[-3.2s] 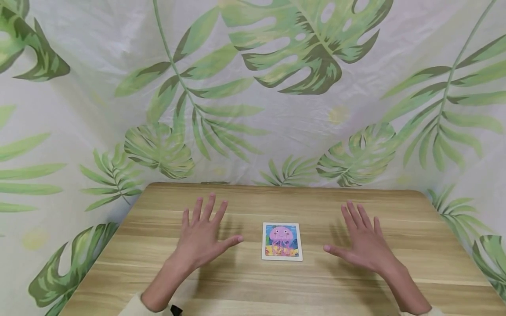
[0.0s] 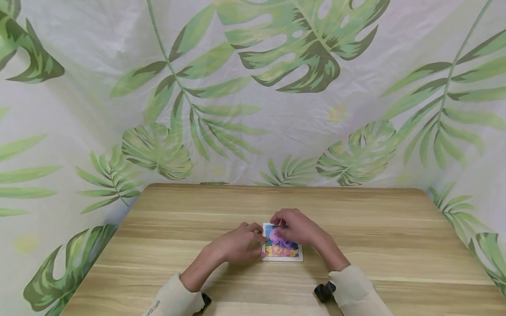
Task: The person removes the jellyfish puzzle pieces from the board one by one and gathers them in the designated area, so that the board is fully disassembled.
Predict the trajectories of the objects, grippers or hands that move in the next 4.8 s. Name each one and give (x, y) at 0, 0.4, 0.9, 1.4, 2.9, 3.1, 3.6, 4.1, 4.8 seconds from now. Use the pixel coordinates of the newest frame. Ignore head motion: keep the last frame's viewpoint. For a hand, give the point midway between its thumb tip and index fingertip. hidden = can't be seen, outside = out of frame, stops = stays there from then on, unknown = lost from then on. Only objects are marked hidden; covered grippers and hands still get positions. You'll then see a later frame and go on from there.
light blue corner puzzle piece: (270, 230) (270, 230) (270, 230) (270, 230) (270, 229) (270, 229) (276, 229) (291, 228) (309, 230)
right hand: (265, 227) (264, 228) (264, 228) (262, 227) (262, 224) (264, 224) (270, 225) (283, 224) (300, 225)

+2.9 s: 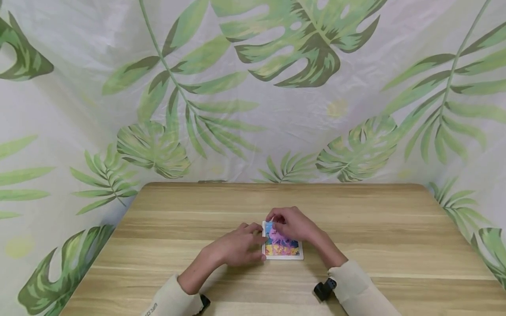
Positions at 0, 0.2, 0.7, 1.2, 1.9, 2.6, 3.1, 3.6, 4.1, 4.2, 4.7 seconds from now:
light blue corner puzzle piece: (270, 227) (270, 227) (276, 227) (291, 226) (309, 227) (315, 227) (314, 227) (314, 227) (314, 230) (314, 230) hidden
right hand: (262, 223) (263, 222) (269, 223) (283, 222) (300, 222) (305, 223) (304, 224) (305, 224) (298, 221) (295, 221) (282, 222)

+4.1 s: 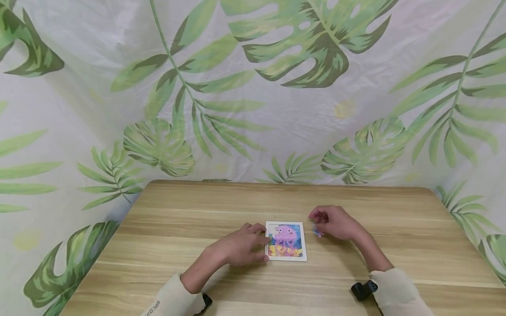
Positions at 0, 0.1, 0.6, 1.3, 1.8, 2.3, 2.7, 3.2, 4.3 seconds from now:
right hand: (302, 222) (299, 222) (285, 222) (277, 224) (276, 227) stops

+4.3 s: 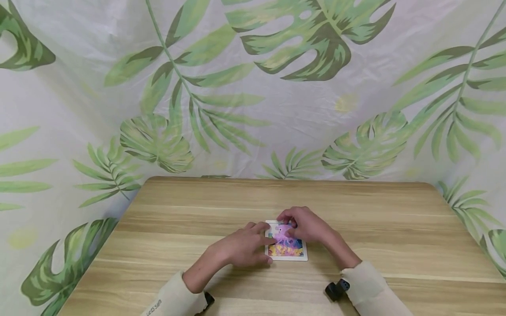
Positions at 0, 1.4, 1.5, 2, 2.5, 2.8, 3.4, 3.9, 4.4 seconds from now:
pink jellyfish face puzzle piece: (283, 228) (283, 227) (283, 226) (297, 225) (313, 225) (320, 227) (334, 228) stops
right hand: (274, 226) (276, 223) (277, 222) (290, 219) (304, 220) (311, 221) (323, 224) stops

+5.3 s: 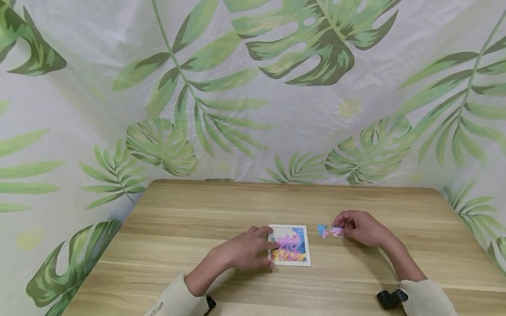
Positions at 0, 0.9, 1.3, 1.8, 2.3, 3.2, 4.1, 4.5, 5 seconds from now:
right hand: (328, 229) (319, 226) (309, 226) (301, 228) (294, 229) (288, 231) stops

